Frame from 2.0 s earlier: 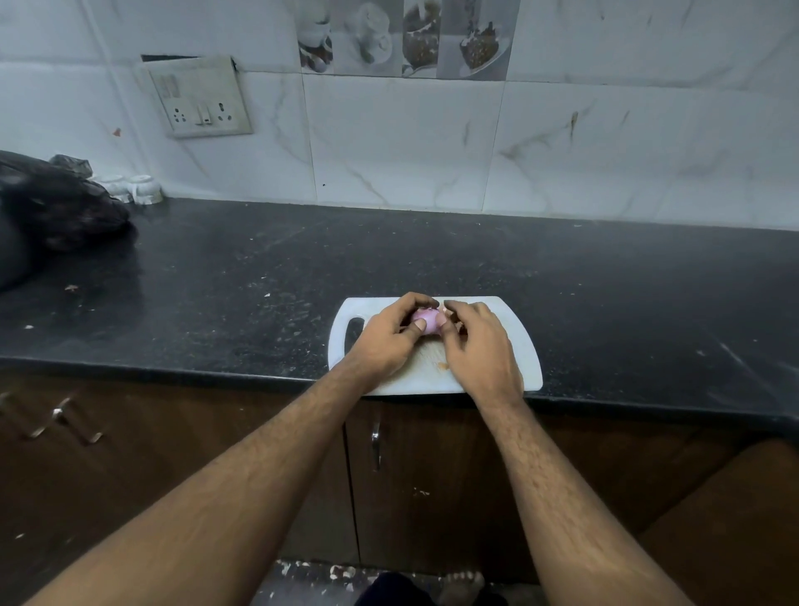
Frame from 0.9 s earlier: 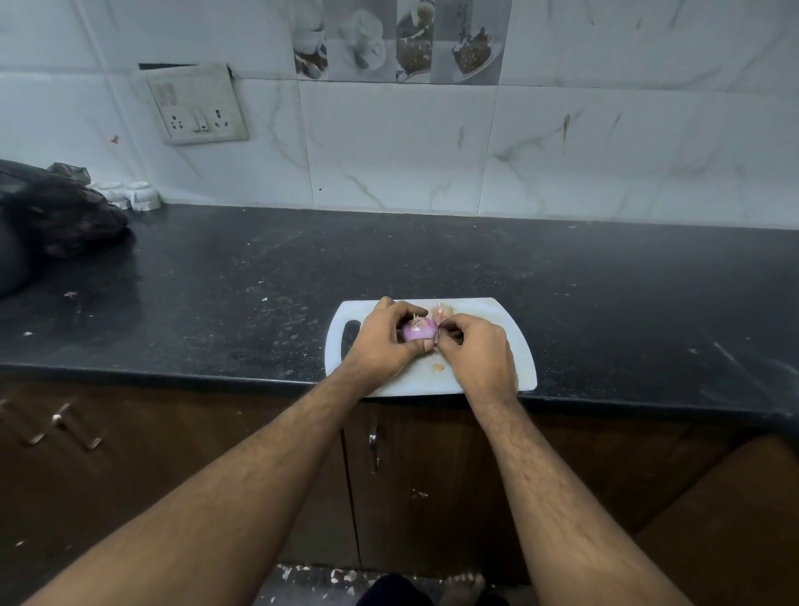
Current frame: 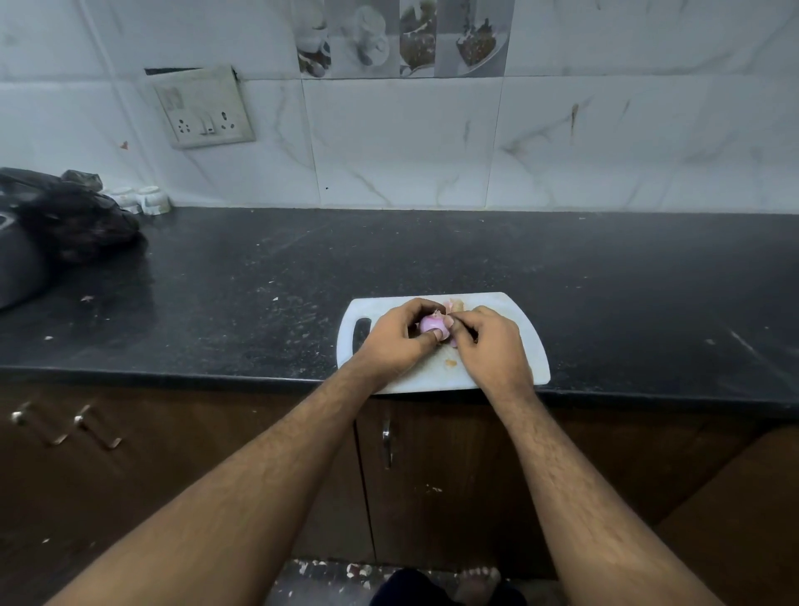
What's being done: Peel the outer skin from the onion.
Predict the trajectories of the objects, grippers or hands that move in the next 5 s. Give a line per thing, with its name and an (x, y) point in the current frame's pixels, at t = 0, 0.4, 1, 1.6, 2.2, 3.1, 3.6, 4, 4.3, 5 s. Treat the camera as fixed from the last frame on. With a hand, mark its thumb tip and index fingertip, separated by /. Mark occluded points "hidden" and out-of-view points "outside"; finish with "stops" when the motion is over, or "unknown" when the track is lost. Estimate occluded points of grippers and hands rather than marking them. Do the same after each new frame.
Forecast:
left hand: (442, 330)/(442, 314) (448, 336)/(448, 313) (445, 344)/(444, 315) (444, 338)/(443, 311) (444, 350)/(439, 325) (445, 334)/(444, 310) (450, 330)/(447, 300) (443, 332)/(444, 312) (442, 336)/(447, 310) (431, 315)/(432, 300)
right hand: (450, 316)/(446, 310) (448, 324)/(449, 315) (460, 332)/(457, 325) (453, 328)/(452, 318) (455, 332)/(460, 329) (473, 323)/(478, 323) (477, 321)/(464, 308) (457, 324)/(451, 310) (450, 328)/(447, 317) (458, 339)/(463, 335)

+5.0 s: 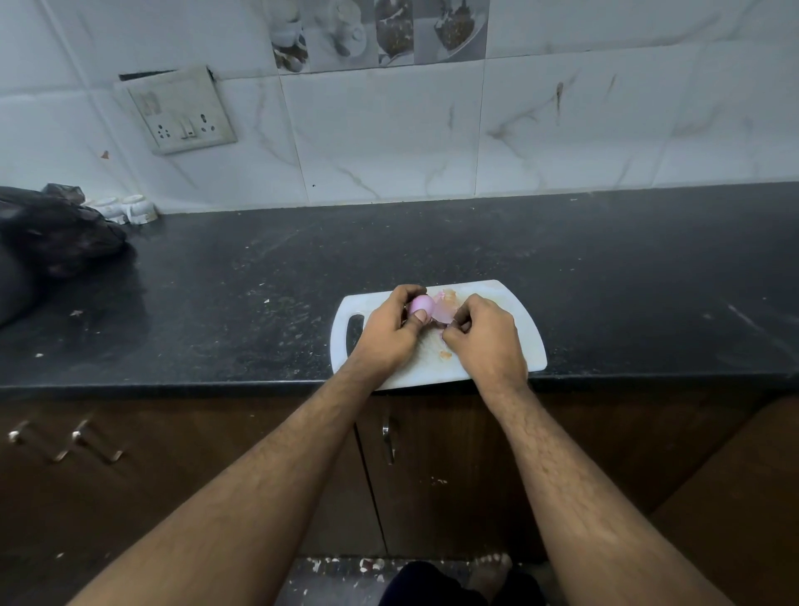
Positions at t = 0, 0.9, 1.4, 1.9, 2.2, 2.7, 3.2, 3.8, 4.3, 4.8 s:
small red onion: (422, 307) (428, 310) (420, 307) (429, 311) (430, 314) (429, 311) (434, 316) (429, 312) (432, 316) (436, 318)
left hand: (424, 307)/(424, 292) (429, 312)/(430, 305) (413, 301)/(420, 292) (425, 307)/(431, 297) (427, 303)/(433, 304) (418, 291)/(421, 317) (435, 297)/(436, 318) (424, 305)/(430, 295) (425, 306)/(435, 297) (430, 313)/(440, 299)
right hand: (452, 330)/(457, 326) (443, 307)/(444, 296) (452, 315)/(442, 309) (450, 314)/(452, 311) (450, 318)/(449, 323) (433, 313)/(446, 312) (453, 316)/(453, 320) (458, 304)/(464, 318) (446, 312)/(443, 301) (450, 314)/(442, 305)

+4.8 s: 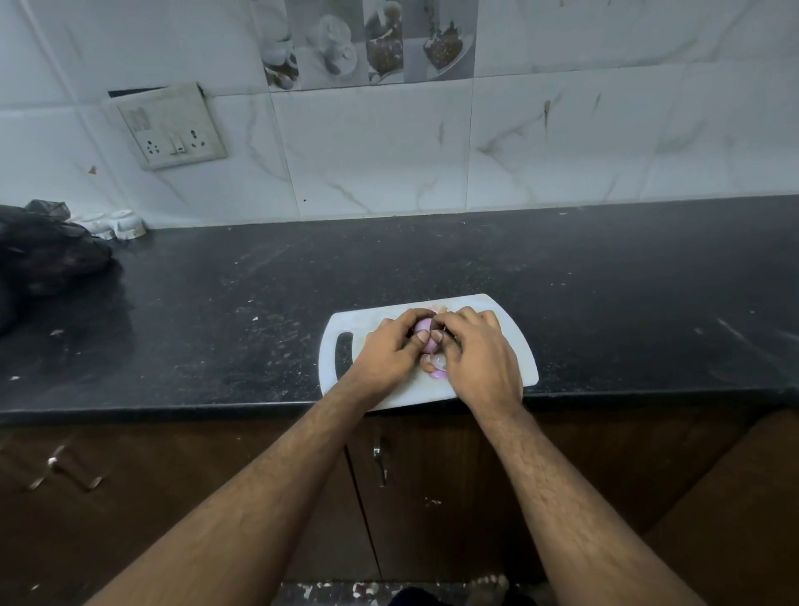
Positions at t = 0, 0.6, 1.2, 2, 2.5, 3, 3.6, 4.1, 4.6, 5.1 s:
left hand: (421, 331)/(432, 315) (418, 339)/(429, 318) (434, 336)/(430, 328) (436, 353)/(429, 320) (438, 358)/(432, 332) (436, 353)/(428, 330) (443, 358)/(427, 330) (435, 354)/(432, 319) (438, 352)/(426, 326) (434, 360)/(423, 328)
right hand: (442, 331)/(433, 322) (452, 313)/(447, 312) (427, 352)/(429, 319) (437, 330)/(442, 323) (439, 334)/(435, 330) (451, 337)/(438, 337) (439, 336)/(435, 331) (440, 338)/(433, 332) (444, 329)/(438, 320) (436, 337)/(437, 328)

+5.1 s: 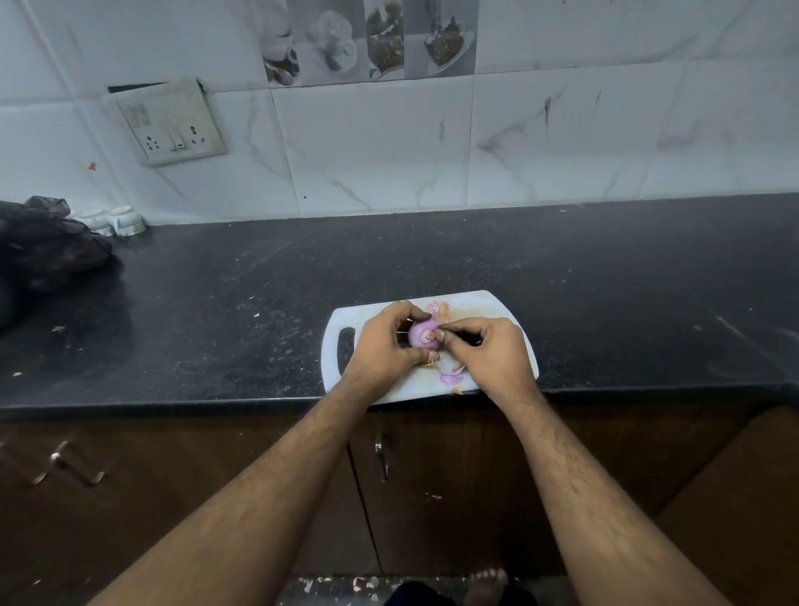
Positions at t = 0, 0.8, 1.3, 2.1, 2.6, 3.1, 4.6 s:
left hand: (435, 356)/(424, 324) (435, 353)/(427, 322) (412, 319)/(429, 314) (418, 317)/(428, 326) (421, 316)/(430, 326) (425, 317)/(430, 329) (417, 316)/(432, 320)

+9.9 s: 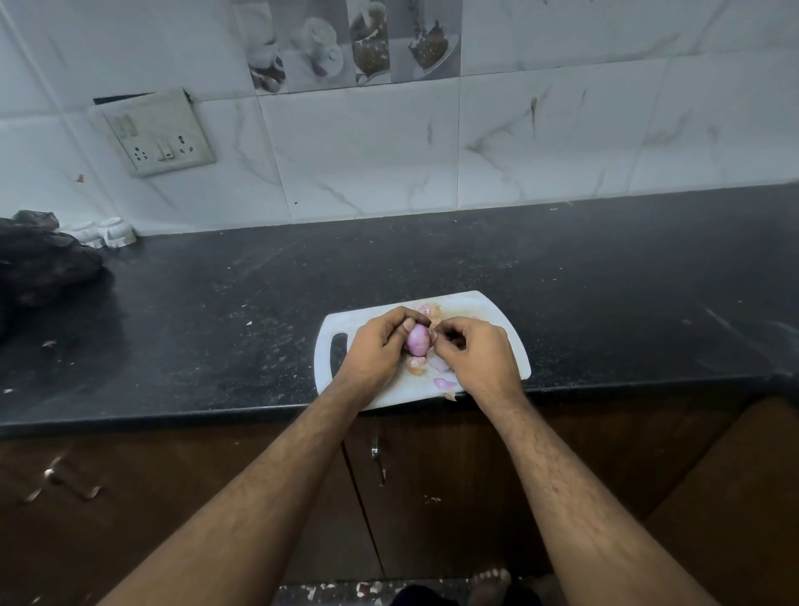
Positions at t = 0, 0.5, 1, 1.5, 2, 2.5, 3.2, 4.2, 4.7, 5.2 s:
small red onion: (418, 340) (418, 340) (422, 337) (414, 336) (415, 335) (401, 329) (389, 322) stops
left hand: (409, 320)/(427, 324) (407, 321)/(425, 322) (426, 349)/(434, 322) (422, 352)/(424, 326) (427, 354)/(423, 322) (414, 342)/(407, 311) (402, 333)/(376, 305) (415, 337)/(389, 321) (408, 332)/(393, 315) (405, 335)/(397, 316)
right hand: (435, 335)/(432, 337) (434, 331)/(429, 325) (437, 339)/(434, 342) (443, 335)/(441, 342) (433, 328)/(426, 328) (438, 324)/(444, 339) (435, 297)/(435, 292) (407, 316)/(402, 316) (425, 302)/(413, 306) (395, 317)/(389, 315)

